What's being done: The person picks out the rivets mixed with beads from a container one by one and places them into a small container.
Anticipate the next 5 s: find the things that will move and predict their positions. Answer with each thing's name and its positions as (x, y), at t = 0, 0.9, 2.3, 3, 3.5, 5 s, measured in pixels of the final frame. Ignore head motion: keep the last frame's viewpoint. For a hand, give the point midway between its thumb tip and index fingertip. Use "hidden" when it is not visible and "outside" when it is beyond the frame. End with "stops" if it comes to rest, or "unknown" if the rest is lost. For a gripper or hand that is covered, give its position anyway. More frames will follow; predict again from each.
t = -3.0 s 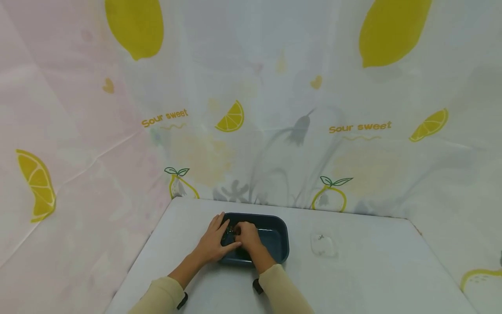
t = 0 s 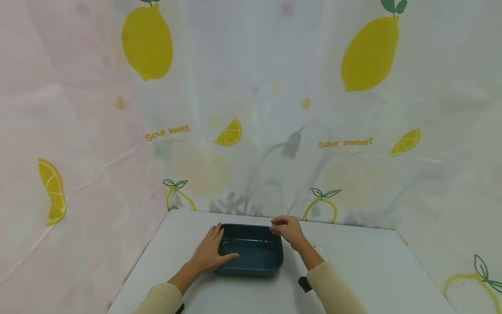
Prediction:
small metal rivet: (271, 228) (306, 227) (323, 238) (323, 238) hidden hidden
right hand: (268, 226) (302, 226) (320, 238) (321, 237) (312, 220) (270, 230)

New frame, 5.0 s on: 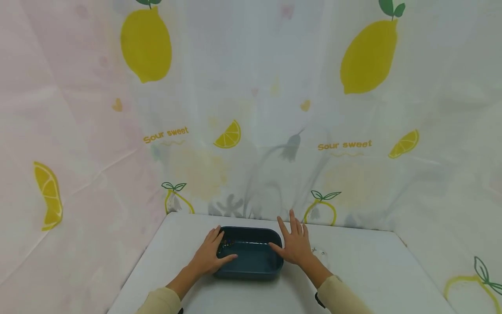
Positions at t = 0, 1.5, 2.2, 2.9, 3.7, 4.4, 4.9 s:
right hand: (270, 232) (250, 238) (238, 240) (227, 239) (219, 246) stops

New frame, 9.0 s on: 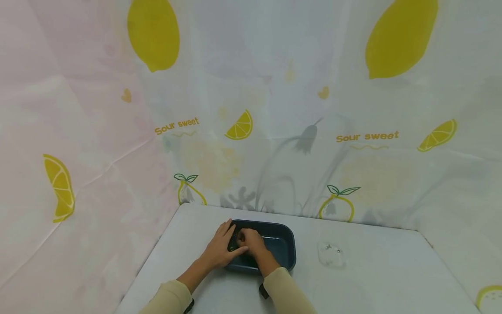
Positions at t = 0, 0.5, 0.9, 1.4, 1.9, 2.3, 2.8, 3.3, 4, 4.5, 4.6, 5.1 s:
small metal rivet: (238, 239) (238, 236) (243, 227) (260, 218) (280, 215) (290, 215) (310, 216) (323, 218) (339, 226) (340, 230) (340, 231) (338, 238)
right hand: (233, 241) (234, 237) (239, 229) (256, 217) (278, 216) (288, 215) (306, 216) (320, 219) (337, 226) (338, 229) (338, 231) (336, 239)

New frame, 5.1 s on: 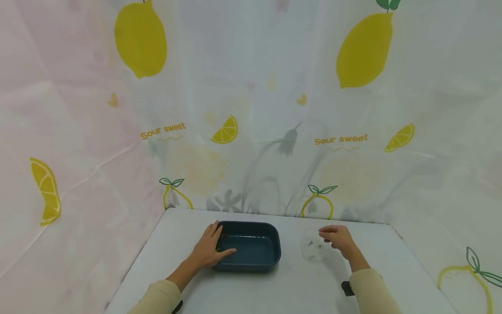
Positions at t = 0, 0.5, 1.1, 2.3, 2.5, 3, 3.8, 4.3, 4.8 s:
right hand: (317, 234) (316, 235) (299, 215) (265, 224) (263, 227) (260, 228) (255, 232) (251, 232) (243, 229)

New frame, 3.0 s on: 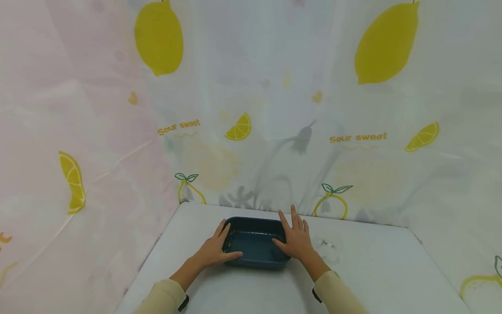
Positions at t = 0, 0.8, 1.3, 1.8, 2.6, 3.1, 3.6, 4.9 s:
right hand: (272, 226) (267, 229) (263, 229) (254, 226) (239, 230) (233, 228) (232, 232) (229, 234)

